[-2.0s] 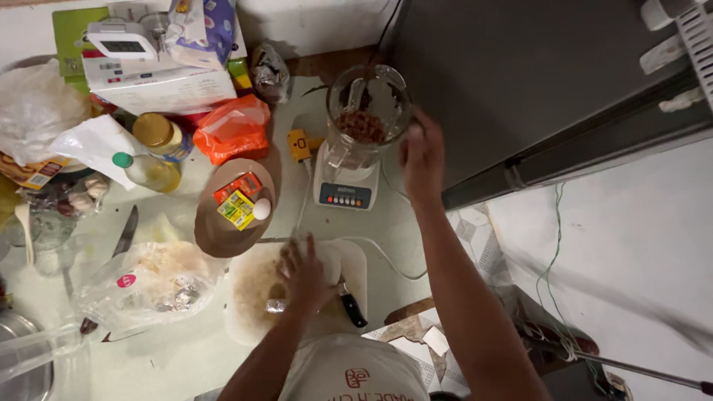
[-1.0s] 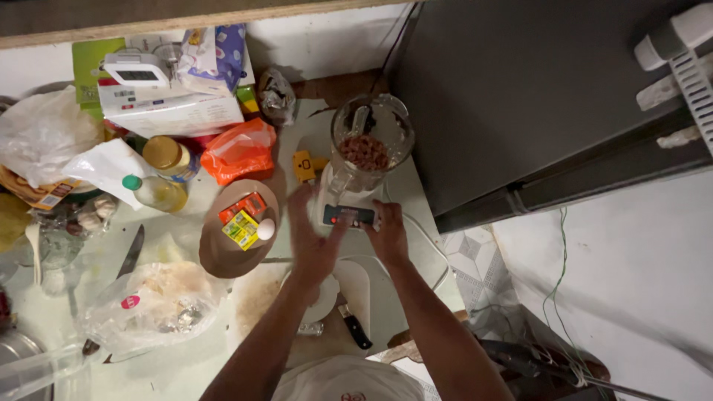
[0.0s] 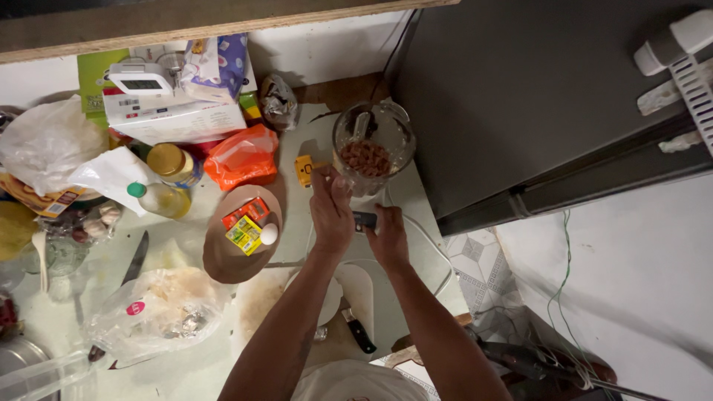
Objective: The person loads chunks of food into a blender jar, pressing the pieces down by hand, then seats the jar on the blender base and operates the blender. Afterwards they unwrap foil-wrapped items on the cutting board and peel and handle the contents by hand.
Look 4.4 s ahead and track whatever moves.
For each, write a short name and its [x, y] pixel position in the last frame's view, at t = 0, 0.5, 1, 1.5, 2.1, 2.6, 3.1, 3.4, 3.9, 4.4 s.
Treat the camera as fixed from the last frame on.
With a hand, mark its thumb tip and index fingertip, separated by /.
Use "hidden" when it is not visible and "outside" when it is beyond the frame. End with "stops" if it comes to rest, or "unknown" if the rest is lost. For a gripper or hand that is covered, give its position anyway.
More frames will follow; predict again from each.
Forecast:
metal spoon: hidden hidden hidden hidden outside outside outside outside [190, 374] [208, 385]
left hand: [339, 177]/[337, 178] [340, 178]/[338, 176] [340, 177]/[339, 175] [342, 309]/[309, 258] [332, 321]/[305, 259] [334, 322]/[309, 262] [318, 317]/[308, 278] [246, 329]/[239, 317] [190, 363]/[171, 370] [207, 368]/[200, 375]
right hand: [365, 228]/[377, 205] [366, 228]/[377, 206] [367, 229]/[378, 207] [413, 152]/[421, 137] [408, 136]/[412, 122] stops

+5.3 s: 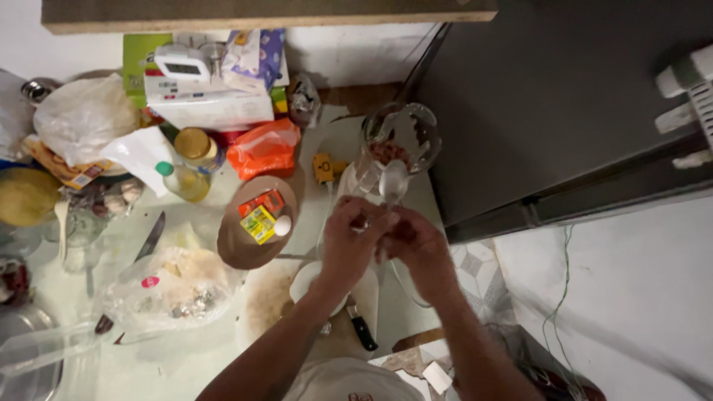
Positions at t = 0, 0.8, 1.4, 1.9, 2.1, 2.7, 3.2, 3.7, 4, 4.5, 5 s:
metal spoon: [390, 203] hidden hidden hidden hidden hidden [410, 125] [396, 110] [401, 113] [409, 127] [410, 160]
clear blender jar with meat chunks: [397, 145] [398, 140] [397, 139] [400, 147] [398, 151] [400, 158] [399, 159] [395, 162] stops
left hand: [391, 218]/[382, 220] [391, 179]/[377, 171] [389, 181]/[378, 174] [388, 188]/[372, 186] [387, 192]/[375, 184] [388, 199]/[374, 196] [386, 200]/[372, 195] [382, 204]/[373, 196] stops
right hand: [385, 240]/[381, 213] [415, 129]/[414, 121] [409, 138]/[411, 136] [397, 152]/[398, 144] [410, 166]/[412, 150] [401, 166]/[400, 155] [427, 158]/[433, 155] [412, 156]/[414, 144] [420, 155]/[417, 145] [417, 154]/[419, 149] [418, 176]/[421, 168]

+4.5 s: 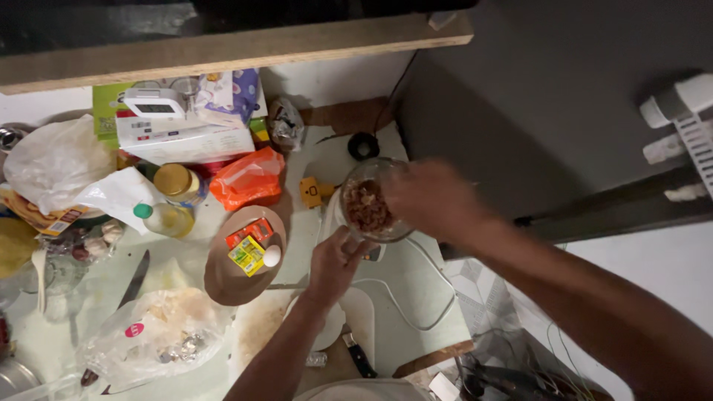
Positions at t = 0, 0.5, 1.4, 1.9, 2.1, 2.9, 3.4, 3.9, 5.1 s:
metal spoon: [384, 195] [389, 209] [399, 235] [399, 238] [399, 239] [402, 277] hidden hidden hidden
clear blender jar with meat chunks: [375, 200] [378, 202] [383, 223] [382, 231] [382, 235] stops
left hand: [369, 244]/[357, 238] [371, 246]/[359, 237] [375, 269]/[358, 248] [374, 277]/[356, 254] [374, 279]/[357, 268] [372, 281]/[358, 264] [372, 283]/[362, 262] [370, 284]/[358, 269] [371, 281]/[356, 266]
right hand: [401, 198]/[402, 191] [403, 220]/[406, 210] [422, 240]/[433, 239] [419, 248]/[416, 243] [426, 239]/[434, 239] [430, 295]/[430, 287] [405, 251]/[413, 248] [427, 261]/[433, 260] [415, 265]/[422, 260]

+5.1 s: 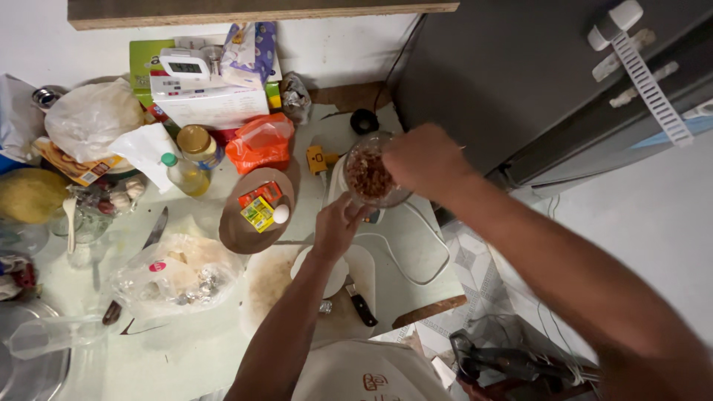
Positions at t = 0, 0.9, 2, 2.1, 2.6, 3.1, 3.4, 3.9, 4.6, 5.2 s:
metal spoon: hidden [393, 171] [380, 181] [382, 180] [393, 183] hidden hidden hidden [378, 189] [378, 195]
clear blender jar with meat chunks: [378, 172] [375, 166] [373, 172] [374, 170] [373, 172] [378, 176] [375, 172] [372, 181] stops
left hand: [369, 209]/[356, 197] [370, 204]/[355, 189] [369, 210]/[355, 197] [368, 209]/[354, 198] [367, 210]/[359, 196] [370, 214]/[355, 195] [370, 212]/[354, 197] [364, 219]/[350, 219] stops
right hand: [405, 174]/[411, 171] [411, 175]/[416, 177] [396, 189]/[400, 190] [404, 192]/[407, 192] [411, 187]/[415, 185] [389, 175]/[391, 173] [387, 186]/[393, 180] [378, 198]/[385, 187] [390, 203]/[396, 207] [395, 216]/[394, 217]

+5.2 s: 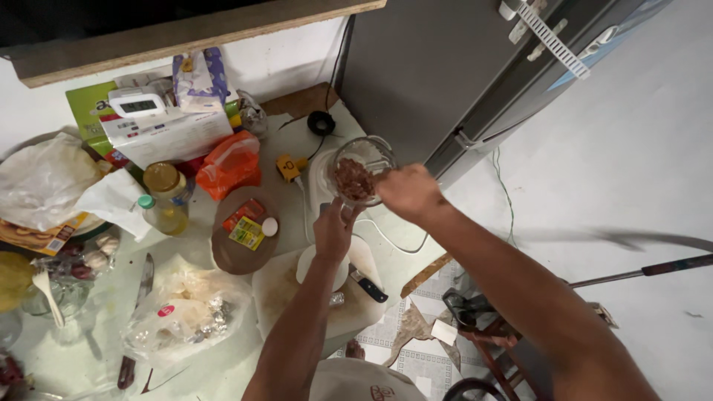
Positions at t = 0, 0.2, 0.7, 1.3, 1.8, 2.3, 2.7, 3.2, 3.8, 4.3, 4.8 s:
metal spoon: [374, 178] [380, 162] [369, 170] [367, 182] [381, 176] [368, 171] [363, 174] [377, 163] [375, 161] [382, 158] [354, 164]
right hand: [394, 192]/[393, 193] [400, 171]/[405, 175] [387, 180]/[379, 177] [375, 193]/[379, 193] [404, 183]/[396, 180] [388, 198]/[393, 202] [383, 189]/[387, 187] [403, 184]/[400, 182] [380, 171]/[385, 172] [407, 162]/[401, 165] [372, 179]/[368, 173]

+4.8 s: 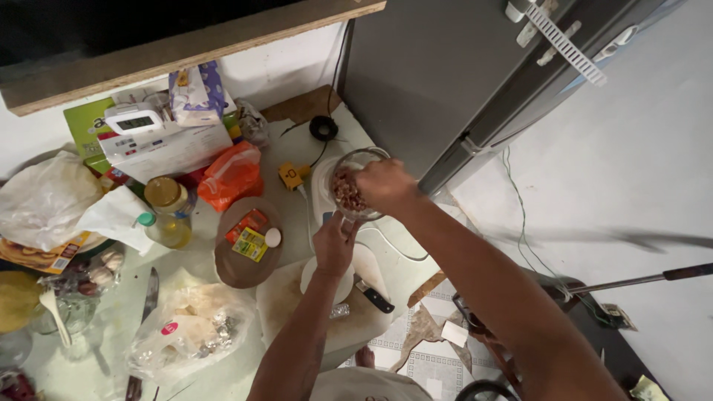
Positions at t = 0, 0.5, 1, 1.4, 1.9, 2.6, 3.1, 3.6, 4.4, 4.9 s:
metal spoon: [354, 178] [360, 175] [371, 175] [370, 202] [374, 166] [379, 198] [368, 173] [356, 172] [356, 181] [370, 166]
right hand: [373, 192]/[369, 186] [393, 199]/[393, 192] [388, 173]/[378, 174] [395, 210]/[382, 206] [390, 181]/[391, 176] [406, 213]/[405, 209] [384, 188]/[396, 199] [370, 184]/[369, 181] [381, 196]/[386, 194] [390, 153]/[388, 156]

